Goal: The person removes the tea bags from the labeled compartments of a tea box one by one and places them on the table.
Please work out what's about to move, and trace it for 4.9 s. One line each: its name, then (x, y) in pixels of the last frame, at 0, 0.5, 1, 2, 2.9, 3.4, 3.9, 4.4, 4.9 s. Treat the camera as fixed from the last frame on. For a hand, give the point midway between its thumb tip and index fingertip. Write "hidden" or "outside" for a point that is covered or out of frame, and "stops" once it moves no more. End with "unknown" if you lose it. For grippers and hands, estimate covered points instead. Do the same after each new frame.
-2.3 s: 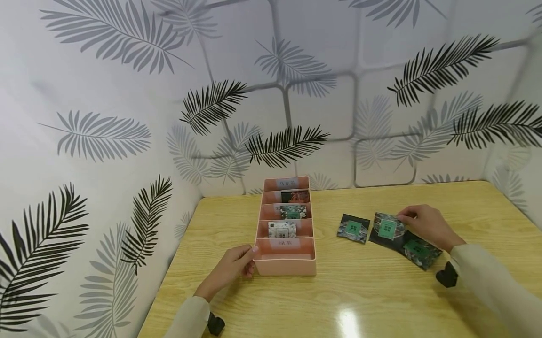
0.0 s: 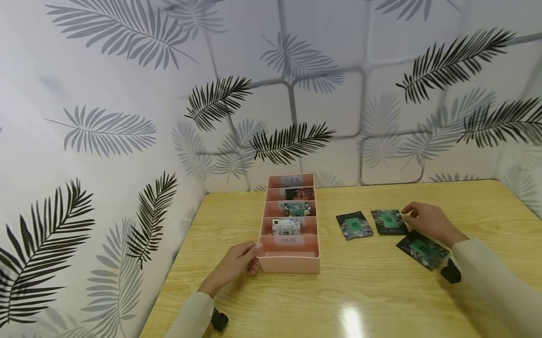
black tea bag with green label: (422, 250) (419, 255) (403, 261) stops
white and black tea bag: (286, 227) (286, 227) (286, 227) (286, 227) (286, 227) (282, 227) (278, 227) (282, 224) (291, 217)
right hand: (393, 212) (404, 234) (392, 232) (304, 215) (292, 217) (292, 223) (285, 219) (288, 210) (297, 202)

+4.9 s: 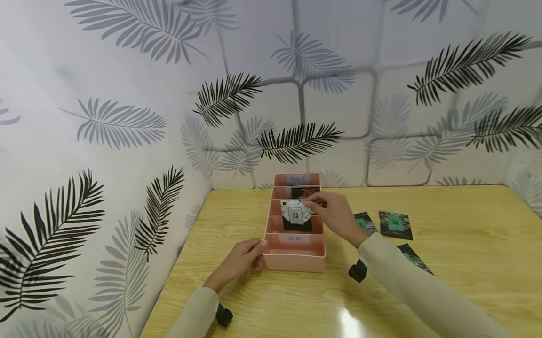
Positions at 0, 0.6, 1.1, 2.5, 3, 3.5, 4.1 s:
white and black tea bag: (296, 216) (314, 212) (333, 209) (397, 215) (416, 216) (436, 222) (446, 227)
right hand: (303, 201) (322, 195) (340, 193) (400, 197) (417, 197) (435, 202) (445, 208)

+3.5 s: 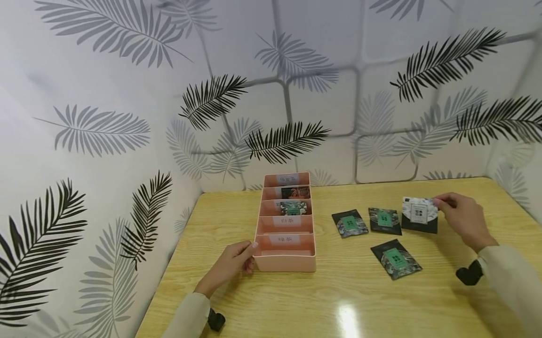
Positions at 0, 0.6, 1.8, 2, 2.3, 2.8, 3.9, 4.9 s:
white and black tea bag: (420, 215) (430, 219) (426, 223) stops
right hand: (421, 197) (431, 202) (403, 193) (393, 190) (378, 186) (355, 187) (304, 200) (299, 205)

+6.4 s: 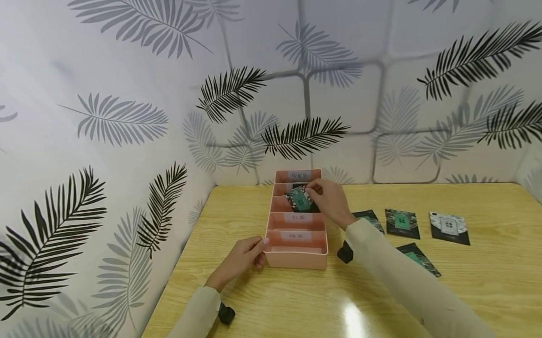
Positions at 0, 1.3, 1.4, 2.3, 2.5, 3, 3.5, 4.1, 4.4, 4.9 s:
floral tea bag with teal label: (302, 200) (332, 199) (336, 202) (362, 225) (367, 231) (373, 250) (373, 260) (374, 263) (373, 263) (370, 265)
right hand: (305, 188) (338, 186) (342, 188) (366, 208) (371, 214) (376, 232) (378, 242) (377, 245) (377, 245) (380, 251)

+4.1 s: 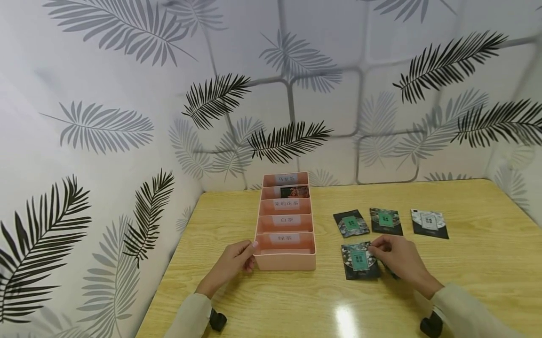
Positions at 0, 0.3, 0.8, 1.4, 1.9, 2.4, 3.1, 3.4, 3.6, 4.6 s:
right hand: (362, 243) (362, 243) (366, 248) (347, 220) (328, 204) (317, 199) (300, 190) (299, 187) stops

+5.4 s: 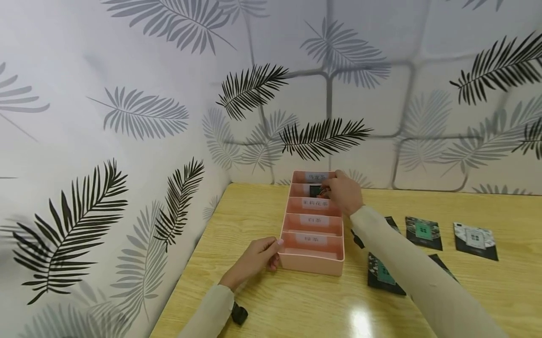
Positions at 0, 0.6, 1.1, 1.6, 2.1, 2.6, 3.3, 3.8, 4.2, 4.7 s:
red and black tea bag: (321, 192) (321, 191) (321, 193) (319, 196) (322, 196) (323, 188) (351, 205) (374, 218) (392, 227) (415, 239)
right hand: (322, 188) (324, 192) (326, 190) (329, 187) (333, 186) (336, 177) (366, 191) (388, 204) (406, 212) (428, 223)

